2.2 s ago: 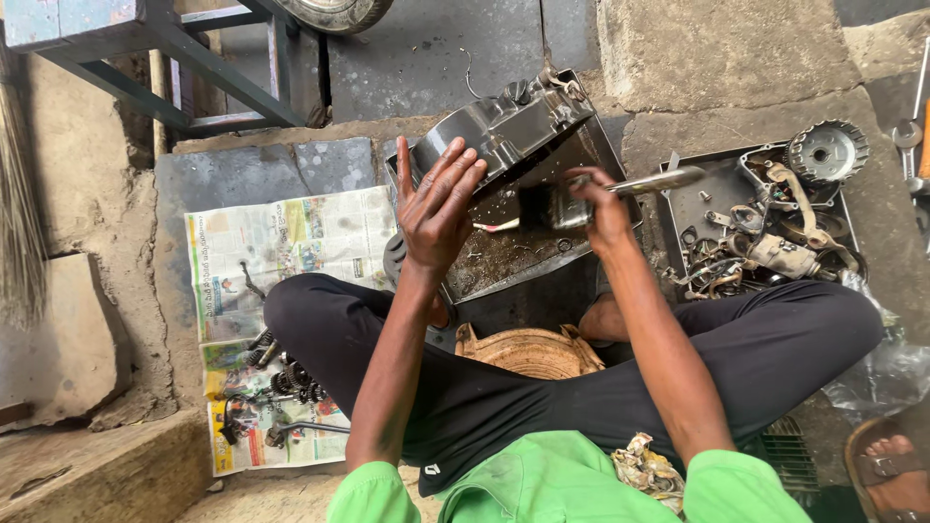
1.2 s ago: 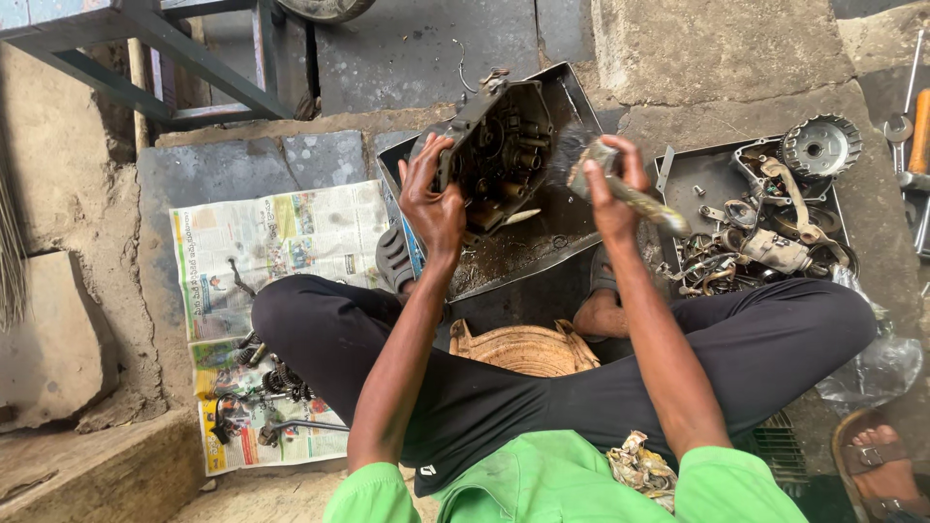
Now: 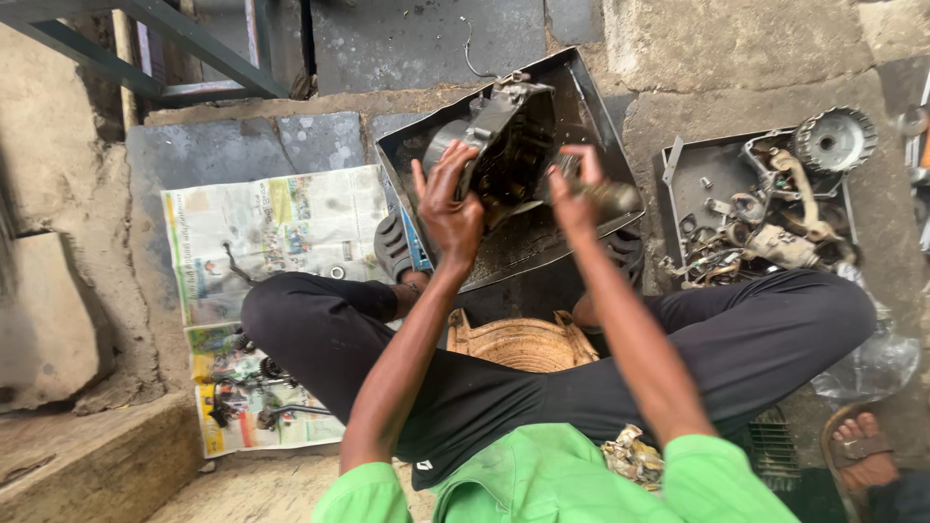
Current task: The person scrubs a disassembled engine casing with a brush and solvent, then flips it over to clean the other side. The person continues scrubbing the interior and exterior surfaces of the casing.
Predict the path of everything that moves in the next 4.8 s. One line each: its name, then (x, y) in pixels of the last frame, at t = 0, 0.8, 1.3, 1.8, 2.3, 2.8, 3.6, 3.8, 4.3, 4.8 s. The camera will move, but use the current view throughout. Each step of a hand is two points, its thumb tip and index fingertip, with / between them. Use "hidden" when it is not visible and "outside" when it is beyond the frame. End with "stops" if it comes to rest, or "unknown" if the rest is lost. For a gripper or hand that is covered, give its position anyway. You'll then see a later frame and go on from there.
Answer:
wide paint brush: (584, 186) (564, 141) (556, 157) (621, 169) (562, 183) (525, 192) (534, 190) (533, 191) (538, 194) (522, 197)
left hand: (454, 191)/(467, 151) (458, 189)/(475, 144) (457, 184)/(476, 142) (442, 181)/(452, 137) (442, 184)/(452, 140) (451, 187)/(469, 148) (452, 191)/(467, 150) (451, 192)/(465, 150) (454, 190)/(474, 152) (451, 189)/(460, 146)
right hand: (559, 163)/(569, 146) (538, 156)/(540, 130) (540, 163)/(536, 146) (596, 163)/(601, 141) (527, 177)/(530, 154) (489, 197)/(487, 179) (506, 165)/(513, 143) (491, 190)/(495, 172) stops

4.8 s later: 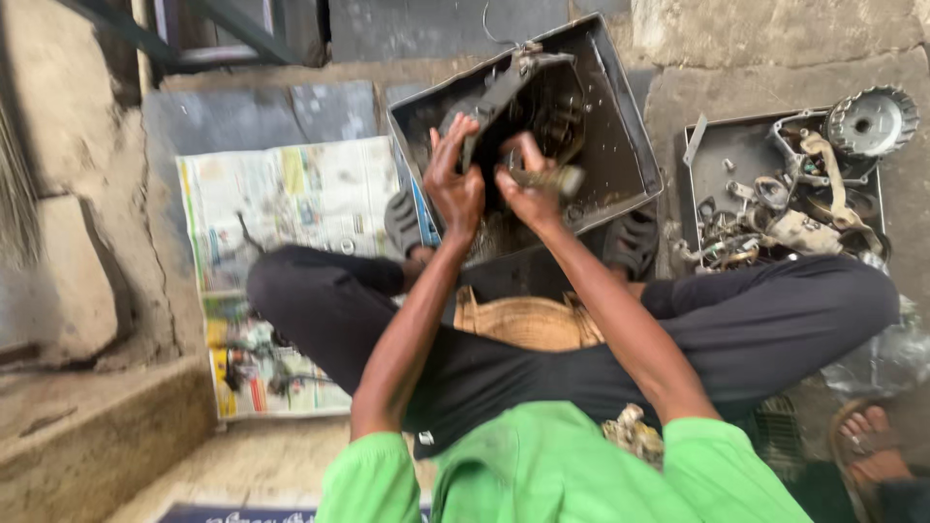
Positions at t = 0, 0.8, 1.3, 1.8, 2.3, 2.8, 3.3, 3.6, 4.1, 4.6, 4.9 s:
grey metal engine casing: (517, 115) (508, 130) (519, 132) (531, 142) (533, 142) (536, 137) (535, 138) (526, 138) (537, 137) (534, 138) (502, 141)
wide paint brush: (535, 176) (591, 157) (653, 148) (537, 120) (528, 139) (516, 155) (515, 136) (507, 140) (532, 117) (703, 111) (726, 125)
left hand: (463, 165)/(473, 121) (457, 170)/(451, 126) (432, 130)/(447, 123) (444, 122)/(457, 112) (447, 123)/(459, 114) (464, 130)/(458, 117) (458, 135)/(452, 121) (451, 135)/(448, 120) (464, 136)/(460, 122) (507, 120)/(528, 88) (566, 92)/(567, 91)
right hand: (501, 170)/(505, 150) (563, 136)/(570, 120) (618, 140)/(624, 123) (493, 132)/(494, 122) (494, 135)/(494, 118) (486, 144)/(486, 137) (485, 138)/(502, 123) (479, 149)/(491, 126) (514, 126)/(515, 115) (654, 118)/(655, 102) (674, 122)/(678, 97)

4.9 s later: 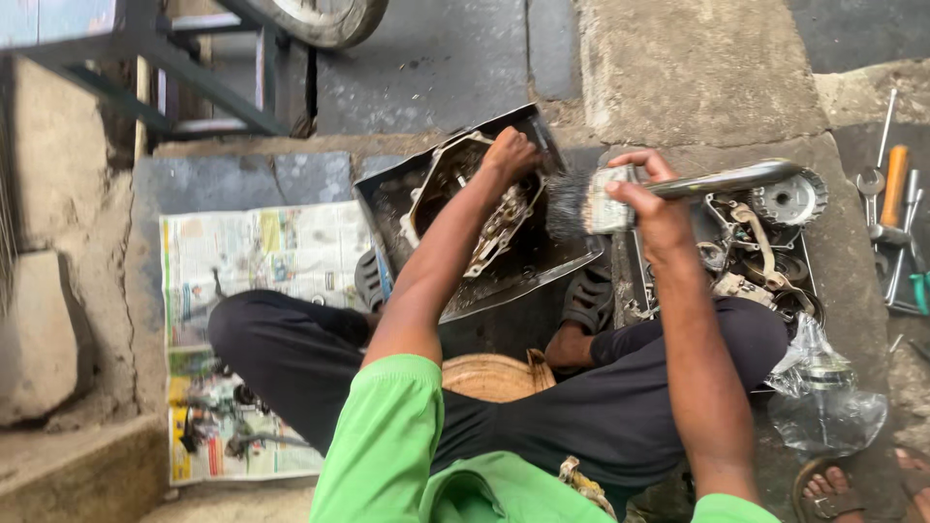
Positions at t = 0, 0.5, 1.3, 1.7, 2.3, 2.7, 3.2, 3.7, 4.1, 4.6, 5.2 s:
grey metal engine casing: (472, 203) (441, 189) (459, 186) (449, 191) (449, 218) (463, 221) (463, 226) (475, 231) (474, 224) (470, 223) (465, 219)
wide paint brush: (661, 192) (666, 190) (537, 258) (496, 218) (514, 228) (497, 257) (515, 257) (521, 280) (522, 263) (513, 256) (511, 250)
left hand: (529, 161)/(530, 161) (403, 159)/(417, 130) (466, 192)/(426, 132) (451, 190)/(414, 146) (406, 197)/(383, 172) (428, 204)/(406, 176) (438, 221)/(421, 181) (454, 224)/(433, 182) (451, 221)/(430, 183) (443, 210)/(423, 175) (441, 205)/(418, 173)
right hand: (616, 189)/(618, 167) (622, 187)/(624, 163) (517, 224)/(508, 201) (458, 207)/(462, 183) (477, 209)/(483, 188) (464, 241)/(474, 220) (476, 249)/(479, 230) (484, 259)/(491, 235) (492, 238)/(499, 219) (477, 244)/(476, 218) (477, 229)/(481, 210)

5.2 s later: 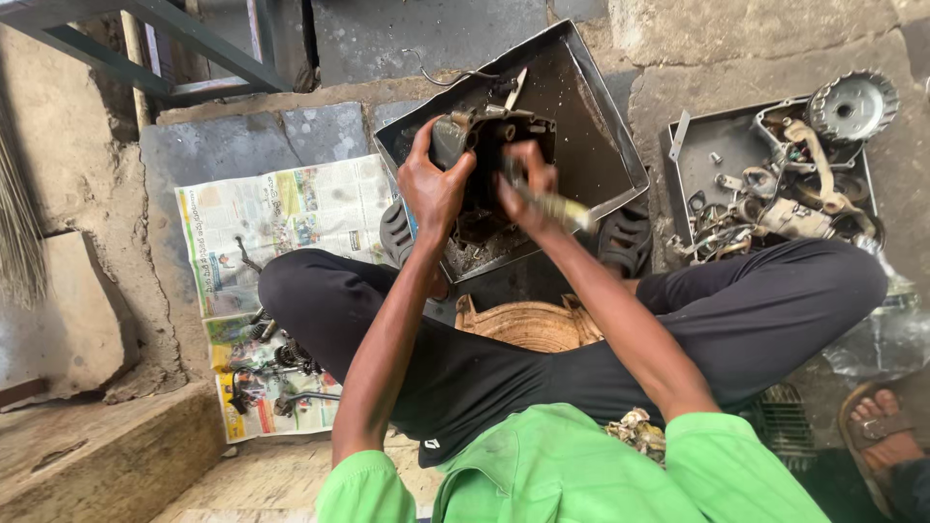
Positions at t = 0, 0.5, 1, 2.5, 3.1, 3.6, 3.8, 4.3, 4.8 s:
wide paint brush: (541, 196) (541, 208) (548, 184) (552, 180) (577, 163) (574, 170) (564, 182) (567, 176) (568, 195)
right hand: (503, 177)/(506, 155) (507, 180)/(511, 156) (531, 171)/(522, 157) (519, 164)/(530, 146) (537, 161)/(542, 150) (535, 163)/(543, 154) (532, 165)/(537, 153) (533, 167)/(539, 154) (540, 162)/(543, 140)

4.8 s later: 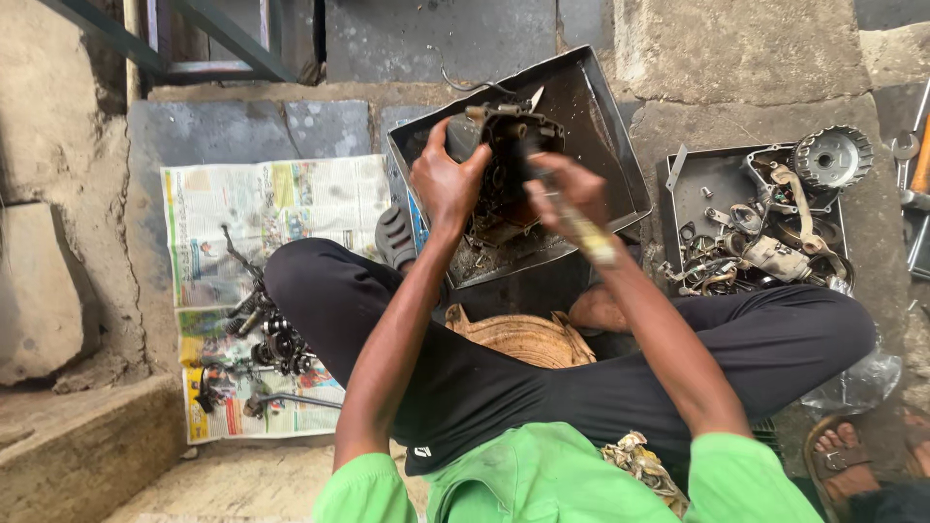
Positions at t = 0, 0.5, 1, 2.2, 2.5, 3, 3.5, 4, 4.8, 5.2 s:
grey metal engine casing: (503, 163) (509, 167) (510, 164) (528, 173) (531, 177) (528, 179) (535, 154) (519, 163) (498, 179) (496, 177)
wide paint brush: (567, 214) (556, 211) (549, 212) (585, 206) (590, 235) (599, 216) (616, 197) (616, 196) (615, 191) (616, 188)
left hand: (480, 149)/(449, 121) (493, 157)/(459, 125) (497, 155)/(462, 121) (520, 173)/(492, 125) (522, 177)/(492, 130) (516, 177)/(501, 125) (531, 212)/(531, 140) (519, 225)/(521, 162) (468, 160)/(446, 123) (462, 160)/(440, 126)
right hand: (542, 179)/(547, 158) (532, 176)/(538, 159) (525, 181)/(540, 157) (548, 198)/(553, 181) (563, 205)/(580, 183) (570, 205)/(575, 188) (573, 168)/(593, 141) (571, 165)/(591, 144) (589, 175)/(604, 144) (590, 172)/(605, 141)

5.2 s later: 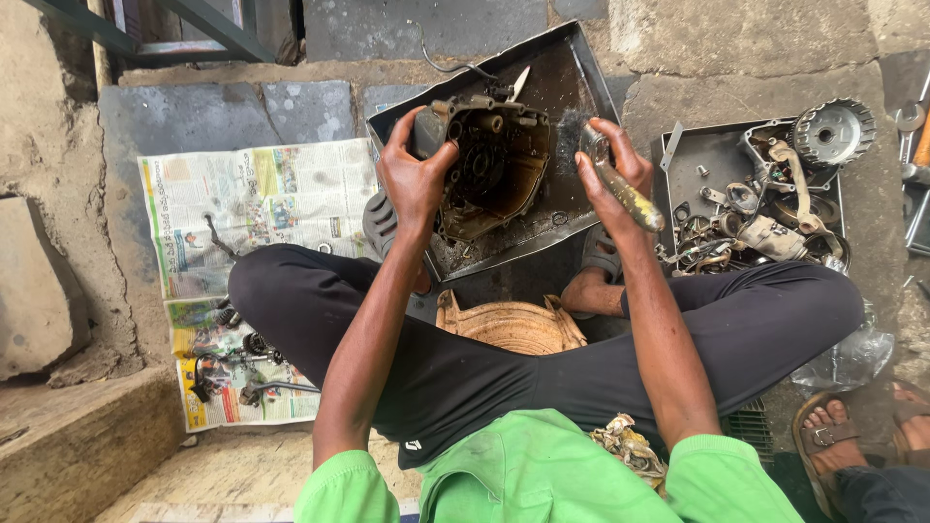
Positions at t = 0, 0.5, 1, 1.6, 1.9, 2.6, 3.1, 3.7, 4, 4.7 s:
wide paint brush: (607, 171) (603, 181) (550, 216) (541, 196) (548, 196) (552, 203) (537, 209) (527, 209) (528, 208) (533, 204)
left hand: (448, 145)/(424, 110) (436, 143)/(412, 112) (448, 157)/(426, 114) (448, 159)/(425, 118) (455, 169)/(431, 122) (460, 159)/(417, 118) (454, 150)/(411, 119) (448, 146)/(403, 120) (450, 153)/(406, 121) (442, 146)/(398, 121)
right hand: (581, 155)/(596, 122) (578, 157)/(588, 136) (517, 191)/(522, 179) (498, 201)/(497, 185) (504, 203)/(505, 187) (522, 191)/(528, 175) (499, 177)/(509, 158) (490, 186)/(495, 160) stops

